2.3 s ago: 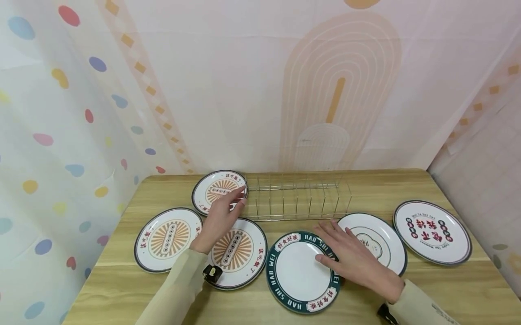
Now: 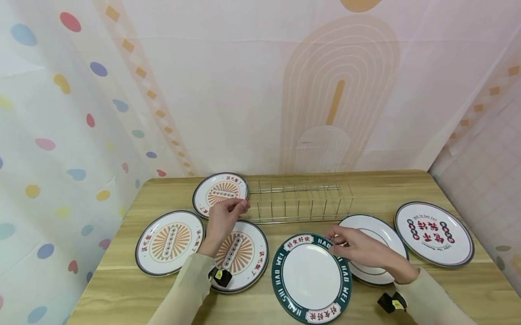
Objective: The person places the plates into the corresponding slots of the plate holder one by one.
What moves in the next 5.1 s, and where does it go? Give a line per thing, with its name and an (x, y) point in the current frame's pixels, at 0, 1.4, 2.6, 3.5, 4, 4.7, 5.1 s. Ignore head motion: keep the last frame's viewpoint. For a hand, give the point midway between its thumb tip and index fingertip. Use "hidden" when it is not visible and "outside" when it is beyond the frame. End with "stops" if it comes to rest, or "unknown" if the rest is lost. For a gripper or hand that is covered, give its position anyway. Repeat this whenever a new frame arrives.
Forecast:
plate with wide green lettered rim: (312, 279) (335, 220) (360, 172) (369, 171) (361, 179) (352, 185) (349, 187)
right hand: (312, 242) (355, 204) (381, 172) (388, 168) (373, 176) (356, 178) (351, 177)

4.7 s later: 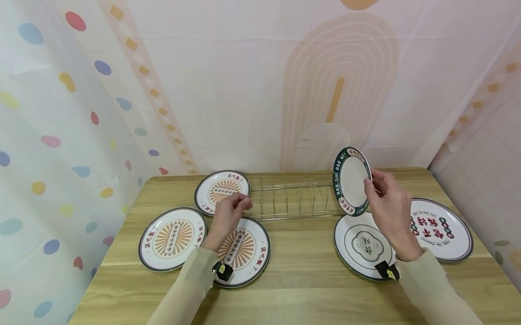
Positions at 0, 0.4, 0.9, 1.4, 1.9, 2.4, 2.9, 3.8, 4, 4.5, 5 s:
white plate with black flower emblem: (370, 246) (370, 246) (370, 246) (370, 246) (370, 246) (370, 246) (370, 245) (360, 267) (357, 271) (354, 274) (353, 269)
right hand: (356, 175) (351, 174) (347, 174) (345, 177) (358, 197) (355, 210) (351, 219) (354, 235) (354, 242) (356, 245) (359, 242)

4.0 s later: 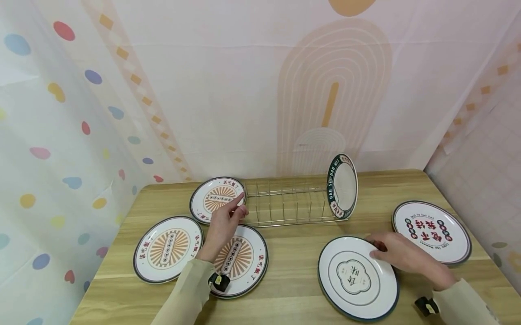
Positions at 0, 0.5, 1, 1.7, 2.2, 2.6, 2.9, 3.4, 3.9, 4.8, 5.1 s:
white plate with black flower emblem: (357, 277) (353, 281) (351, 276) (349, 259) (344, 236) (342, 217) (344, 204) (348, 191) (352, 183) (347, 180) (346, 182)
right hand: (352, 247) (354, 250) (357, 247) (361, 235) (363, 219) (366, 206) (369, 200) (373, 194) (376, 188) (365, 183) (361, 186)

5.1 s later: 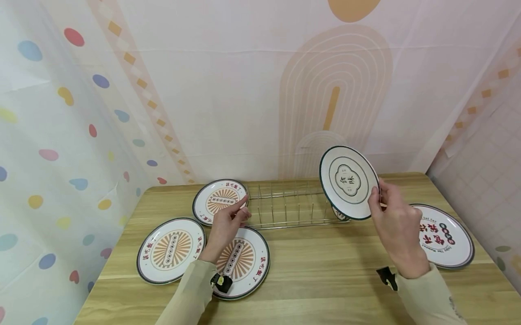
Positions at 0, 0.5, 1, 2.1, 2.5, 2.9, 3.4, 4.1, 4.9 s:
white plate with black flower emblem: (349, 181) (346, 189) (340, 194) (334, 192) stops
right hand: (364, 186) (354, 193) (344, 198) (334, 197) (333, 198) (331, 200) (334, 205) (376, 217) (416, 230)

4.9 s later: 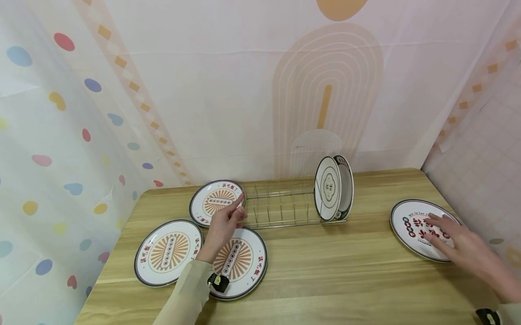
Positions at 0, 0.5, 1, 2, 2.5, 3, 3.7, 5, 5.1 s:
white plate with large red characters: (428, 230) (427, 231) (414, 229) (404, 233) (405, 233) (412, 228) (408, 212) (363, 193) (365, 194)
right hand: (411, 226) (420, 227) (409, 234) (415, 229) (422, 231) (432, 225) (432, 215) (380, 197) (379, 198)

